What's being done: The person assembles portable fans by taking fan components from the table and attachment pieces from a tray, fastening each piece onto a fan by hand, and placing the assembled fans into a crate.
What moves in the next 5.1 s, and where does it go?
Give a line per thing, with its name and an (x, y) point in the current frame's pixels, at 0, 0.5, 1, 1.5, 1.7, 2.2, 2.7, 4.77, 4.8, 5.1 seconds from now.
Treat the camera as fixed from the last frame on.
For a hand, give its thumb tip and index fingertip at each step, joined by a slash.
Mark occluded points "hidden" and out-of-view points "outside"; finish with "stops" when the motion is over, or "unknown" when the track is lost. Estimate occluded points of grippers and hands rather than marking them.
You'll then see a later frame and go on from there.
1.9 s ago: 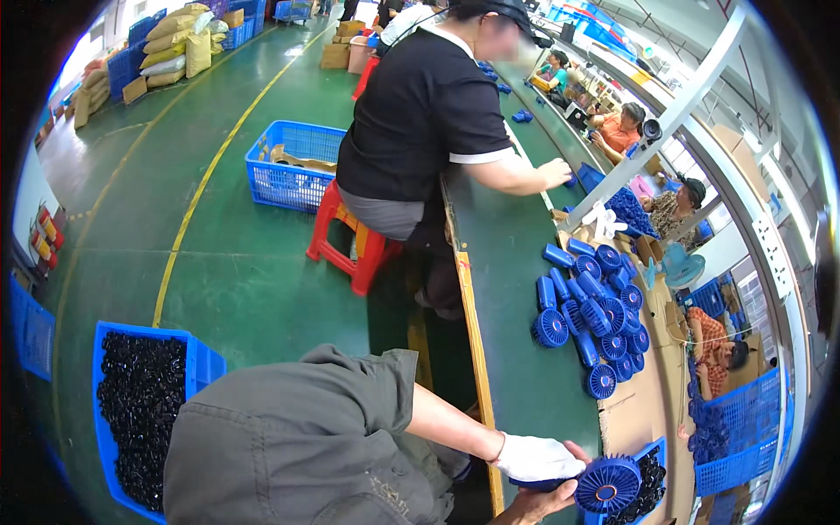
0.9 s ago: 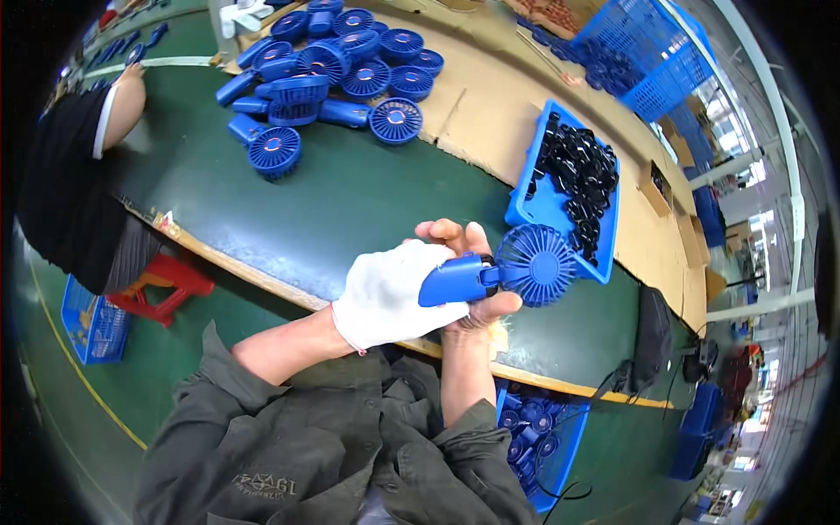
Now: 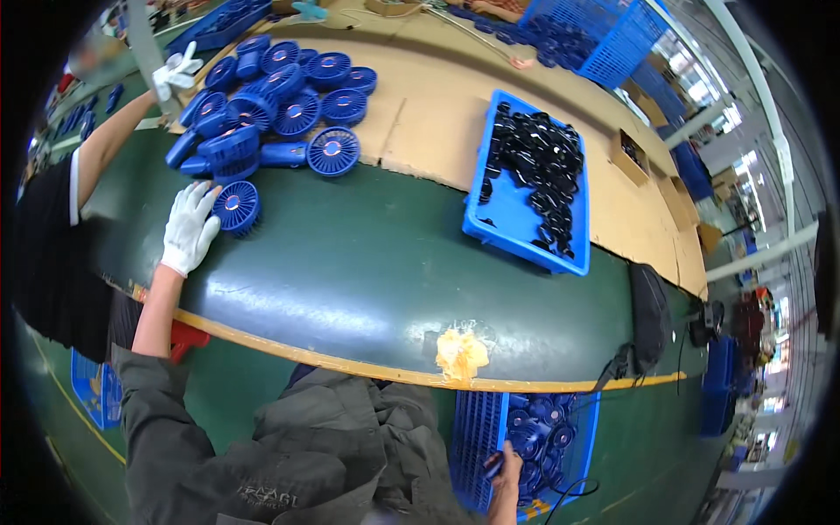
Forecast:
blue portable fan: (228, 203) (369, 230) (393, 258) (394, 259) (397, 261) (394, 270) (359, 189) (437, 224) stops
black plastic clip: hidden hidden hidden hidden hidden (532, 181) (443, 217) hidden hidden hidden
left hand: (214, 218)/(215, 186) (368, 257)/(347, 230) (390, 283)/(368, 261) (390, 283)/(370, 260) (389, 284)/(371, 261) (391, 288)/(367, 269) (378, 215)/(385, 217) (435, 238)/(446, 256) (432, 237)/(445, 253) (423, 222)/(439, 252)
right hand: (501, 446)/(499, 446) (481, 377)/(486, 370) (498, 153)/(505, 133) (557, 218)/(560, 219) (543, 198)/(545, 196) (527, 175)/(536, 166) (433, 230)/(442, 214) (437, 242)/(430, 229) (437, 240)/(430, 228) (429, 236)/(429, 218)

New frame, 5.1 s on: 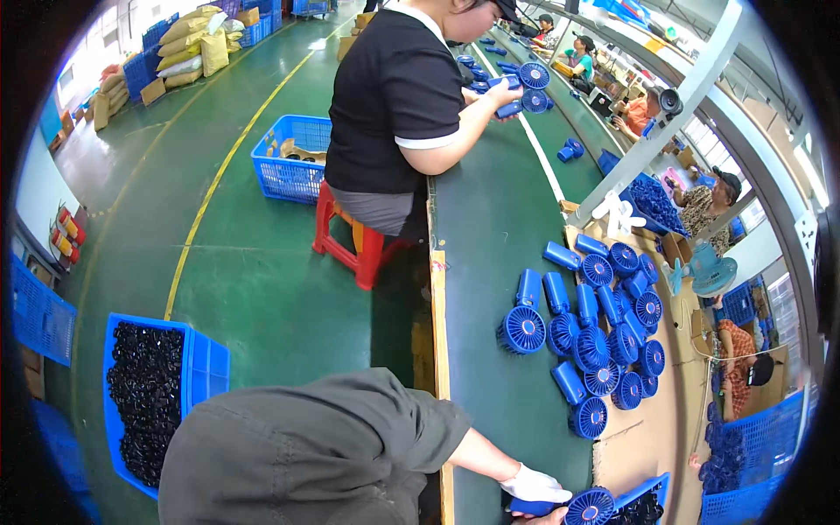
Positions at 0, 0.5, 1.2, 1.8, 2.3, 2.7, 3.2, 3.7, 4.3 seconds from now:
blue portable fan: (570, 507) (567, 505) (556, 509) (548, 508) (545, 515) (542, 515) (546, 514) (574, 505) (576, 506)
left hand: (571, 498)/(549, 515) (568, 496)/(556, 509) (562, 507)/(562, 512) outside/(555, 520) outside/(542, 510) outside/(545, 513) outside/(550, 511) (547, 506)/(551, 502) (554, 497)/(540, 505)
right hand: (562, 506)/(565, 491) (551, 497)/(564, 488) (563, 520)/(558, 498) outside/(573, 503) outside/(566, 515) outside/(566, 511) outside/(570, 508) (545, 490)/(550, 479) (560, 504)/(555, 485)

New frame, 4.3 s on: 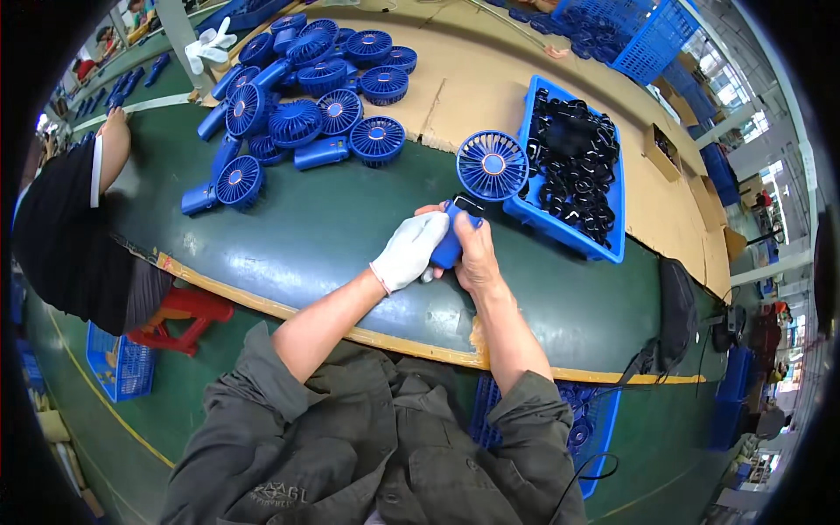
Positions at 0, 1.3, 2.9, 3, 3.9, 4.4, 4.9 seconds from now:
blue portable fan: (227, 186) (213, 191) (355, 163) (361, 159) (433, 201) (407, 202) (404, 208)
black plastic clip: hidden hidden (475, 187) (474, 185) (418, 212) (391, 226) hidden
left hand: (444, 217)/(456, 234) (213, 203)/(202, 183) (369, 190)/(377, 193) (382, 183)/(392, 179) (444, 237)/(422, 234) (368, 201)/(400, 212) (371, 187)/(408, 194)
right hand: (453, 216)/(434, 209) (499, 423)/(499, 426) (486, 191)/(493, 185) (477, 193)/(484, 188) (445, 219)/(440, 237) (428, 207)/(404, 214) (403, 230)/(412, 194)

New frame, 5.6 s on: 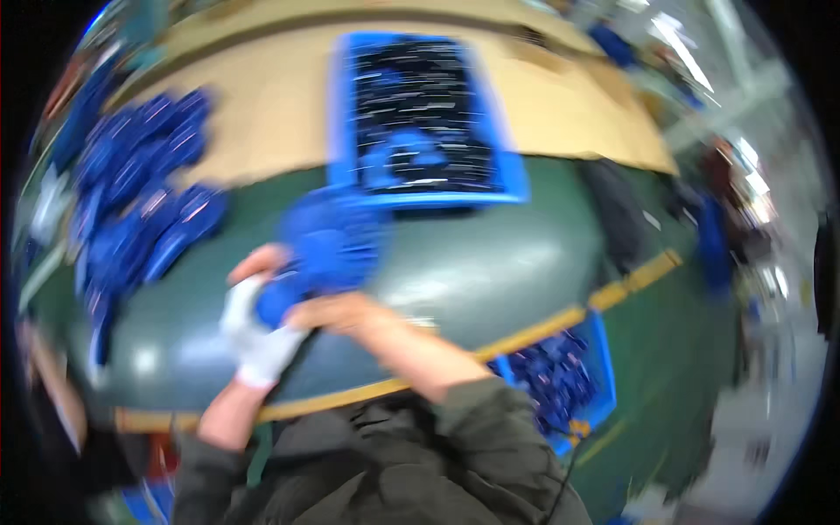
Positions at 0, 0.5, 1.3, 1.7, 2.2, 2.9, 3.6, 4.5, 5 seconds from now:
blue portable fan: (312, 260) (327, 245) (309, 251) hidden hidden hidden hidden hidden hidden
blue portable fan: (100, 322) (100, 322) (100, 322) (100, 322) (105, 328) (285, 329) (304, 298) (263, 269) (221, 257)
black plastic clip: hidden hidden hidden hidden hidden hidden (409, 115) (277, 288) (235, 283)
left hand: (304, 304)/(271, 275) (303, 295)/(294, 264) (295, 308)/(287, 297) (134, 366)/(108, 364) (131, 347)/(118, 331) (307, 342)/(274, 316) (327, 313)/(298, 317) (272, 277)/(290, 300) (250, 267)/(264, 282)
right hand: (290, 328)/(247, 280) (344, 272)/(273, 245) (291, 301)/(284, 261) (400, 398)/(397, 386) (532, 362)/(535, 355) (349, 128)/(367, 131) (419, 99)/(411, 88) (284, 295)/(276, 290) (285, 295)/(296, 288)

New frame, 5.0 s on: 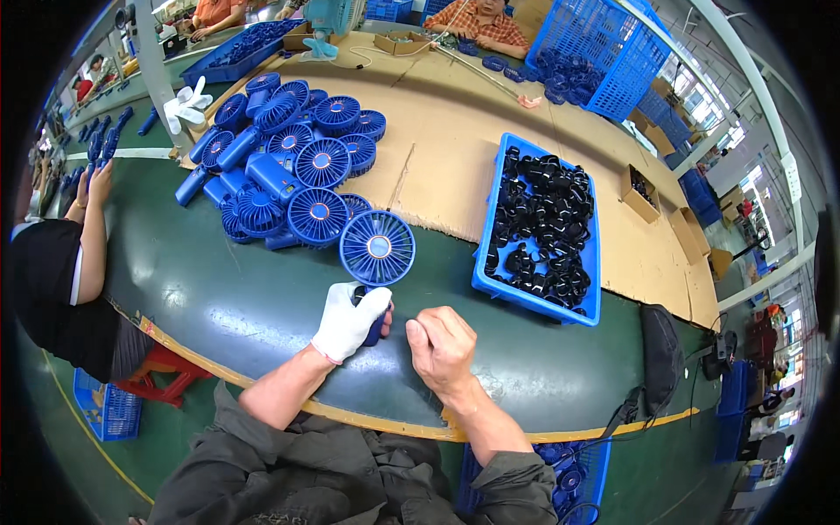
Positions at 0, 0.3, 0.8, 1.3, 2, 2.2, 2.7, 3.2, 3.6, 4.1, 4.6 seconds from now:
blue portable fan: (374, 269) (407, 291) (422, 304) (445, 306) (460, 354) (489, 486) (546, 516) hidden hidden hidden hidden
blue portable fan: (327, 226) (327, 226) (327, 226) (327, 226) (327, 226) (327, 226) (312, 217) (381, 292) (427, 373) (409, 356) (325, 259)
blue portable fan: (303, 202) (303, 202) (303, 202) (303, 202) (303, 202) (303, 202) (303, 202) (366, 244) (421, 269) stops
black plastic clip: (365, 294) (400, 319) (410, 322) (427, 325) hidden hidden hidden hidden hidden hidden hidden
black plastic clip: hidden hidden hidden hidden hidden hidden hidden hidden hidden (529, 225) (397, 283)
left hand: (387, 290)/(388, 307) (384, 294)/(413, 328) (392, 293)/(430, 325) (409, 311)/(432, 322) (375, 325)/(382, 303) (338, 287)/(340, 271) (303, 227)/(294, 214) (365, 328)/(356, 290) (415, 394)/(397, 359) (389, 365)/(380, 345) (330, 273)/(343, 264)
right hand: (405, 325)/(418, 325) (429, 310)/(401, 319) (412, 311)/(401, 308) (440, 324)/(415, 304) (393, 356)/(400, 351) (452, 482)/(459, 459) (535, 507)/(532, 513) (448, 468)/(455, 467) (554, 265)/(554, 258) (521, 240)/(532, 212) (391, 288)/(400, 274)

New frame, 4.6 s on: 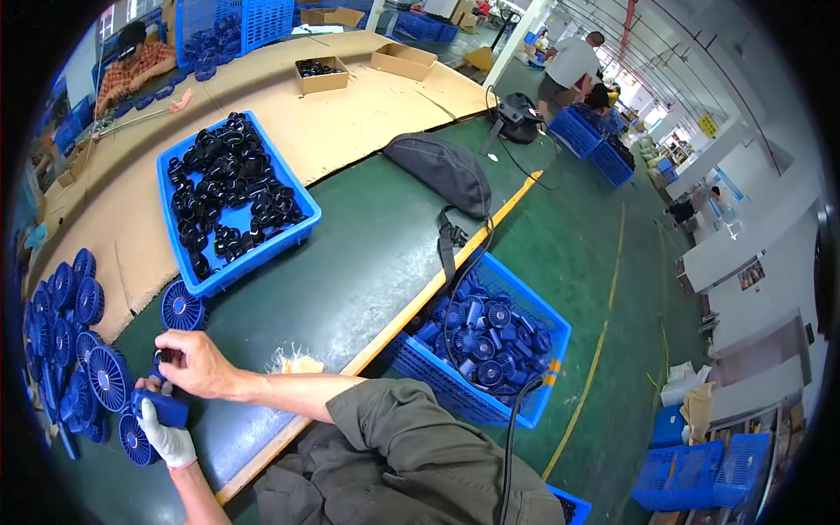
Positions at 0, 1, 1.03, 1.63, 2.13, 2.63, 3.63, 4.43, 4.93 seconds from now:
blue portable fan: (131, 391) (147, 381) (148, 381) (161, 373) (165, 375) (171, 366) hidden hidden hidden
blue portable fan: (133, 428) (133, 428) (133, 428) (133, 428) (133, 428) (133, 428) (165, 415) (197, 406) (193, 405)
black plastic clip: (164, 357) (168, 387) (169, 386) (185, 377) (184, 379) hidden hidden hidden hidden
left hand: (141, 396)/(145, 379) (163, 392)/(173, 395) (164, 393)/(174, 396) (161, 384)/(215, 381) (170, 384)/(207, 373) (214, 386)/(182, 368) (166, 426)/(143, 409) (210, 414)/(184, 419) (206, 419)/(186, 420)
right hand: (164, 365)/(159, 349) (163, 367)/(186, 395) (163, 369)/(185, 397) (174, 350)/(184, 385) (174, 393)/(168, 367) (187, 368)/(159, 358) (467, 368)/(468, 374) (213, 240)/(220, 229) (214, 216)/(213, 207)

